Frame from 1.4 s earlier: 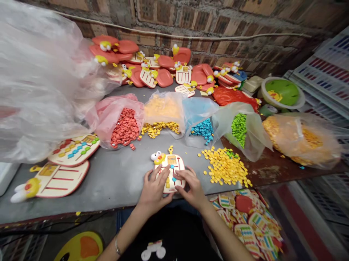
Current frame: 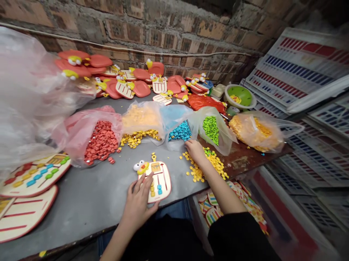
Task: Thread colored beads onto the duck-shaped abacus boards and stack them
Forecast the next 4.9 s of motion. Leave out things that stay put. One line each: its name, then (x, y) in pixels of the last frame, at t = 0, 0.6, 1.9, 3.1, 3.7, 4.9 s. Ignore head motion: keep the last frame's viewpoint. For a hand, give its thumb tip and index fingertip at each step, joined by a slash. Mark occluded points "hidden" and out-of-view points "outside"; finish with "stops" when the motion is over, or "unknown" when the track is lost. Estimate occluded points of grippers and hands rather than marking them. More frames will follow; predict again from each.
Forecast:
blue bead: hidden (162, 163) (161, 173) (158, 183) stops
blue bead: hidden hidden hidden hidden (161, 165) (158, 178)
right hand: (186, 146)/(184, 146) (164, 163)/(161, 163) (160, 174)/(156, 169) (188, 143)/(187, 142) (162, 166)/(159, 165) (191, 155)/(188, 155)

